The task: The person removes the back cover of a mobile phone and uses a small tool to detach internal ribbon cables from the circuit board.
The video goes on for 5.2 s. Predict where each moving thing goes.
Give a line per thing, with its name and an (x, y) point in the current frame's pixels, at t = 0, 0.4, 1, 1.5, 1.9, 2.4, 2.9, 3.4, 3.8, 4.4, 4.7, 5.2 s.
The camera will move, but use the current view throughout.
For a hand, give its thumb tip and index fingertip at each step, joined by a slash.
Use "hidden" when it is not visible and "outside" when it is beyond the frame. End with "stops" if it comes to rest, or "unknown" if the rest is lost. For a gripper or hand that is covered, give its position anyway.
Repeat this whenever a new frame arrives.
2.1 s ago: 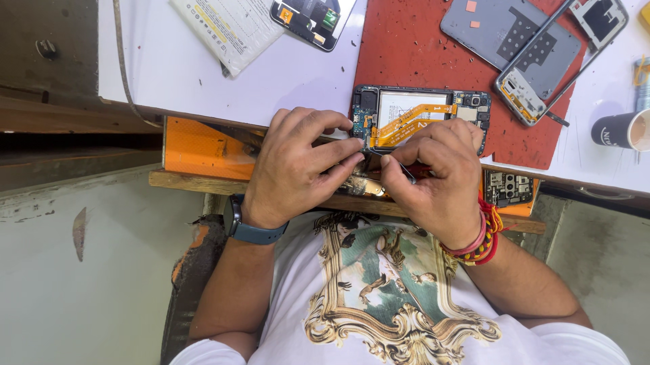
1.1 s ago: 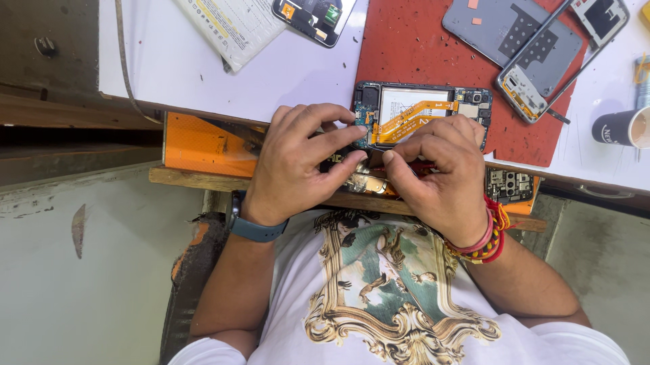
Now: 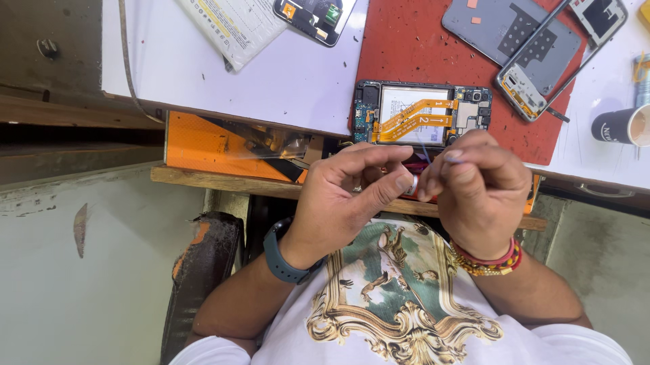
thin blue antenna cable: (427, 156) (426, 182) (434, 198) (440, 210) (444, 219) (412, 184) (381, 150) (373, 147) stops
left hand: (404, 182)/(410, 153) (399, 178)/(407, 174) (401, 187)/(410, 172) (376, 178)/(390, 144) (392, 192)/(406, 157) (395, 185)/(396, 171) (355, 147)/(355, 124) (352, 156)/(356, 140) (354, 151)/(354, 138) (349, 155)/(356, 138) (345, 156)/(354, 137) (340, 154)/(354, 137)
right hand: (464, 170)/(453, 165) (439, 187)/(429, 177) (412, 197)/(415, 182) (470, 190)/(443, 200) (434, 198)/(448, 234) (408, 188)/(416, 166) (391, 155)/(396, 150) (381, 154)/(386, 145) stops

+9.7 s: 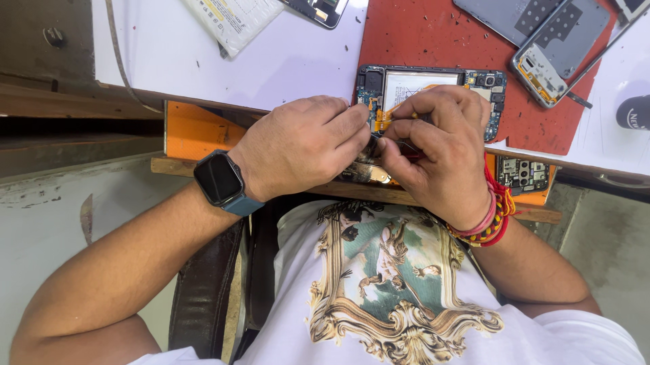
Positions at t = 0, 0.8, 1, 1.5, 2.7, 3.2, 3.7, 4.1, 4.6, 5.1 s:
thin blue antenna cable: (378, 135) (376, 136) (375, 136) (376, 137) (375, 136) (376, 136) (376, 137) (376, 137) (412, 159) (452, 184)
left hand: (345, 151)/(359, 126) (341, 149)/(356, 126) (342, 148)/(358, 126) (343, 147)/(359, 126) (343, 148)/(358, 125) (341, 150)/(360, 125) (342, 150)/(360, 126) (344, 149)/(359, 126) (360, 153)/(366, 133) (432, 216)/(431, 183)
right hand: (386, 143)/(391, 132) (385, 145)/(391, 134) (385, 143)/(390, 134) (386, 144)/(392, 132) (385, 145)/(391, 135) (384, 146)/(390, 136) (386, 146)/(392, 137) (386, 147)/(391, 137) (447, 128)/(445, 126) (507, 128)/(496, 130)

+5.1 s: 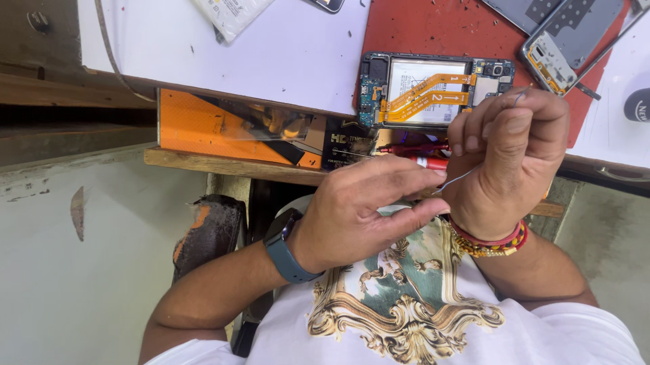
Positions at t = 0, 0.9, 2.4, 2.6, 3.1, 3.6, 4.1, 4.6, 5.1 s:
thin blue antenna cable: (459, 177) (427, 200) (392, 159) (390, 173) (379, 138) (380, 161) (387, 187) (385, 160) (383, 177)
left hand: (438, 210)/(438, 177) (384, 180)/(397, 165) (374, 164)/(372, 149) (369, 173)/(382, 158) (364, 136)/(359, 121) (371, 155)/(372, 150) (363, 138)/(366, 121) (355, 140)/(367, 125) (360, 144)/(370, 127)
right hand: (519, 119)/(506, 121) (415, 178)/(417, 168) (396, 163)/(401, 151) (400, 176)/(394, 172) (388, 144)/(394, 140) (386, 168)/(389, 158) (394, 149)/(387, 154) (388, 139)/(380, 151) (387, 139)/(379, 148)

